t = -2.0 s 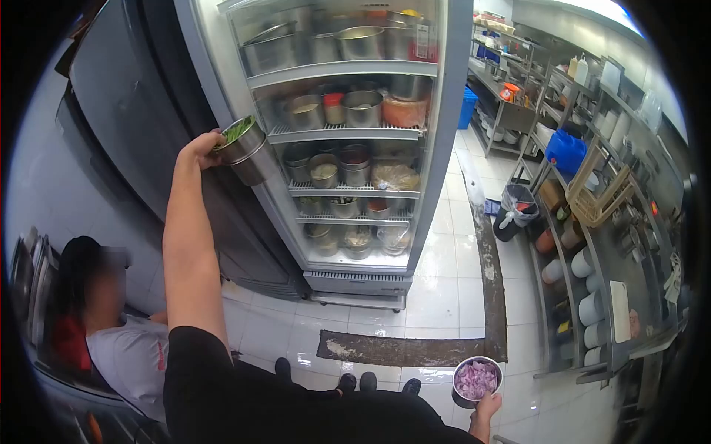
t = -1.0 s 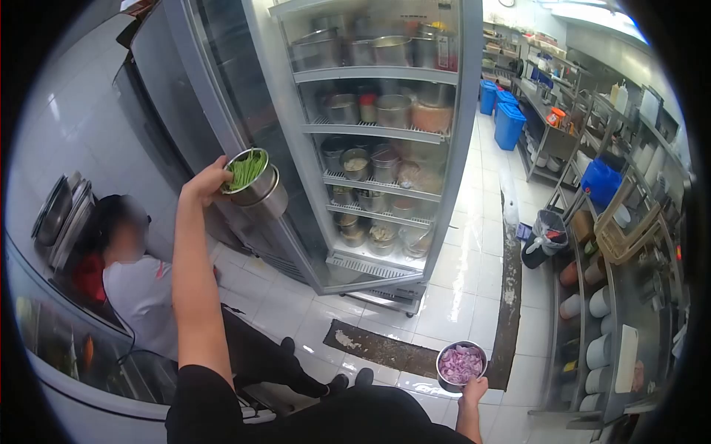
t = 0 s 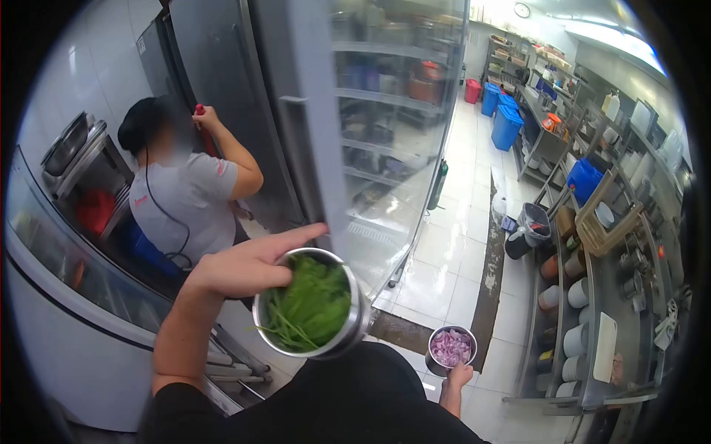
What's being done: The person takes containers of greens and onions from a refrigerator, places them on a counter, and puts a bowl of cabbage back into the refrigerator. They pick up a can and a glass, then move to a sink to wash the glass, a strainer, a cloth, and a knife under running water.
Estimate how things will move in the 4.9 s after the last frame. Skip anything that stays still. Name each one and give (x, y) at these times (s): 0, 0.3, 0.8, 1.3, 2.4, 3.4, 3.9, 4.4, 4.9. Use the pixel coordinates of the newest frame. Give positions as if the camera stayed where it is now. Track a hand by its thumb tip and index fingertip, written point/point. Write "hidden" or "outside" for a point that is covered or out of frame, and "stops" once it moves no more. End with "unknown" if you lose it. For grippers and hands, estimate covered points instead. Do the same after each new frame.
stacked steel containers of green pods: (311, 303) (427, 372) (439, 337) (365, 247) (317, 218) (353, 207) (351, 215) (345, 218) (346, 225)
steel container of sliced red onions: (451, 349) (454, 369) (457, 401) (438, 351) (390, 238) (432, 304) (431, 302) (423, 297) (423, 304)
glass fridge door with gray frame: (383, 144) (473, 166) (525, 182) (506, 187) stops
left hand: (286, 279)/(320, 230) (402, 336)/(429, 273) (414, 321)/(449, 299) (346, 248)/(356, 236) (305, 218)/(311, 213) (339, 208)/(346, 202) (338, 215)/(343, 210) (332, 218)/(338, 212) (332, 226)/(338, 219)
right hand: (459, 361)/(463, 364) (462, 375)/(465, 377) (459, 410)/(460, 412) (442, 365)/(445, 369) (400, 249)/(403, 250) (439, 318)/(443, 322) (438, 317)/(442, 320) (433, 311)/(437, 312) (432, 318)/(436, 321)

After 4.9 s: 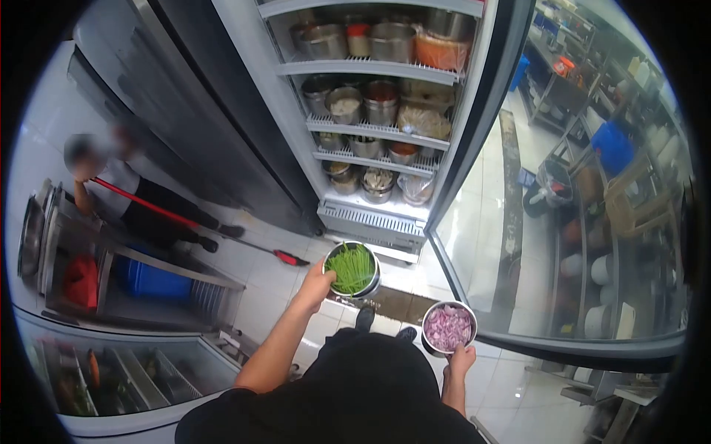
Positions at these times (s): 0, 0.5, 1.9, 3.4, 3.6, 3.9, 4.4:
stacked steel containers of green pods: (352, 270) (341, 292) (211, 276) hidden hidden (176, 241) (176, 254)
steel container of sliced red onions: (449, 329) (428, 313) (243, 278) hidden hidden (177, 253) (178, 262)
fogged glass fridge door with pale frame: (122, 372) (122, 372) (122, 372) hidden hidden (100, 365) (145, 414)
left hand: (335, 277)/(340, 260) (325, 303)/(328, 286) (198, 281)/(207, 282) unknown
right hand: (459, 345)/(462, 348) (444, 326)/(450, 330) (252, 267)/(251, 263) unknown

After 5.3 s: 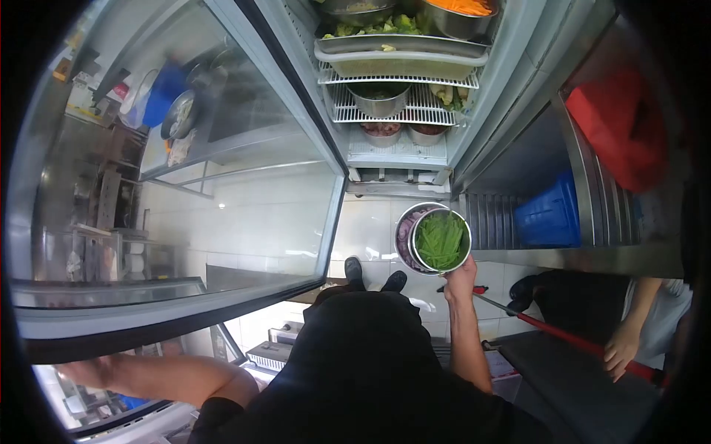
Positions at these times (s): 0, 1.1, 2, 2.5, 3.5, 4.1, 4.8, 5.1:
stacked steel containers of green pods: (440, 240) (386, 172) outside outside outside stops
steel container of sliced red onions: (420, 235) (391, 169) (435, 153) (431, 164) (449, 172) (450, 149) (438, 131) (449, 104)
fogged glass fridge door with pale frame: (189, 189) (143, 135) stops
steel container of chopped greens: (379, 99) (379, 99) (379, 99) (379, 99) (379, 99) (379, 99) (356, 97) (356, 98)
left hand: (58, 358)/(54, 333) (361, 159)/(359, 151) outside outside outside (387, 98)/(385, 89) (366, 98)/(355, 94) (363, 22)/(353, 19)
right hand: (450, 256)/(452, 249) (410, 190)/(417, 188) (464, 163)/(471, 160) (462, 173)/(467, 170) (474, 184)/(479, 182) (472, 166)/(474, 162) (469, 142)/(477, 136) (483, 117)/(484, 106)

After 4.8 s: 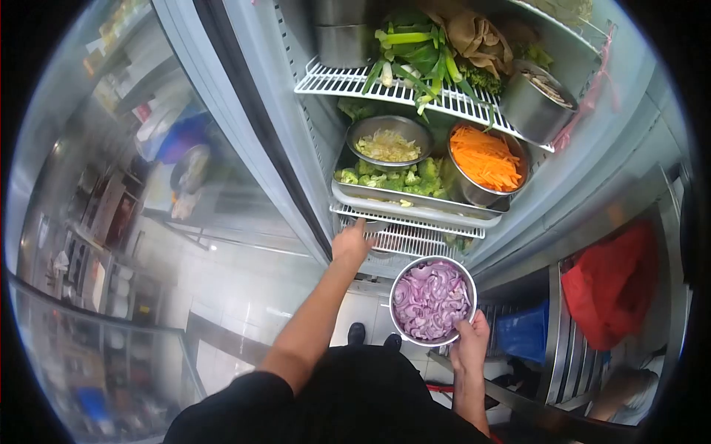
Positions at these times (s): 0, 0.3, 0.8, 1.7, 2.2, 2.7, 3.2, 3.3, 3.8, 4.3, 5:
steel container of sliced red onions: (432, 301) (447, 290) (441, 263) (392, 221) (363, 158) (377, 160) (377, 160) (377, 160) (377, 160) hidden hidden
glass fridge door with gray frame: (100, 366) (100, 366) (100, 366) (100, 366) (100, 366) (100, 366) (100, 366) (100, 366) (100, 366) (100, 366) (62, 371)
fogged glass fridge door with pale frame: (150, 239) (150, 239) (150, 239) (150, 239) (150, 239) (150, 239) (171, 303) (162, 317) (474, 219) (327, 254) (327, 254)
steel bowl of shredded cabbage: (390, 142) (390, 142) (378, 130) (395, 171) (367, 117) (372, 126) (372, 126) (372, 126) hidden hidden hidden
left hand: (374, 240)/(364, 231) (388, 198)/(379, 186) (361, 164)/(348, 150) (362, 228)/(345, 192) (340, 254)/(335, 231) (283, 399)/(276, 395) (290, 415)/(286, 407) (311, 424)/(307, 416) (355, 413)/(352, 393) (287, 376)/(283, 362) (84, 327)/(77, 325)
right hand: (456, 320)/(464, 316) (472, 314)/(477, 302) (478, 292)/(485, 291) (445, 196)/(454, 203) (406, 144)/(408, 149) (374, 319)/(375, 322) (344, 405)/(342, 403) (344, 412)/(342, 409) (486, 353)/(474, 341) (378, 330)/(379, 331) (279, 303)/(286, 303)

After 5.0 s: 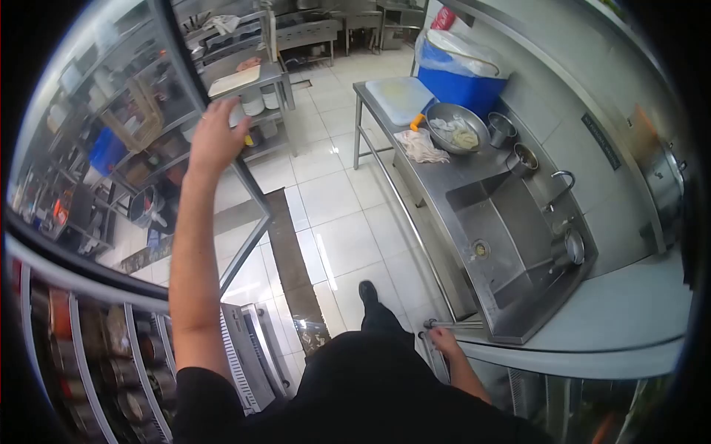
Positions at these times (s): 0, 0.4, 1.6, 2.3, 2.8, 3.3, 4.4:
glass fridge door with gray frame: (117, 150) (115, 133) (112, 332) (62, 318) (62, 318) (62, 318) hidden
left hand: (245, 118)/(236, 100) (238, 154)/(229, 145) (280, 322)/(266, 324) (162, 411)/(165, 414) (82, 284)/(78, 289) (72, 131)/(64, 130) (56, 155)/(50, 155)
right hand: (430, 332)/(431, 335) (408, 224)/(406, 227) (364, 192)/(365, 192) (276, 198)/(278, 197) (319, 199)/(326, 200) (209, 190)/(213, 192) (210, 193)/(213, 194)

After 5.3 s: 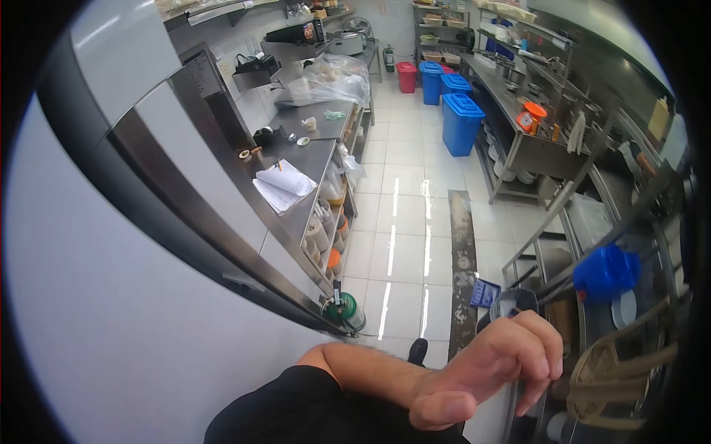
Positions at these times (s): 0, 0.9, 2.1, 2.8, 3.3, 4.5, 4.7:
steel container of white liquid: hidden (522, 105) (522, 105) (522, 105) (522, 105) (493, 72) (493, 69)
left hand: (461, 414)/(536, 371) (364, 319)/(359, 319) (418, 132)/(416, 136) (407, 125)/(407, 129) (460, 81)/(460, 83) (466, 62)/(466, 63) (481, 43)/(482, 42)
right hand: (456, 387)/(452, 390) (485, 265)/(486, 270) (486, 203)/(487, 205) (485, 107)/(486, 112) (520, 100)/(521, 106) (495, 71)/(496, 72) (494, 68)/(493, 70)

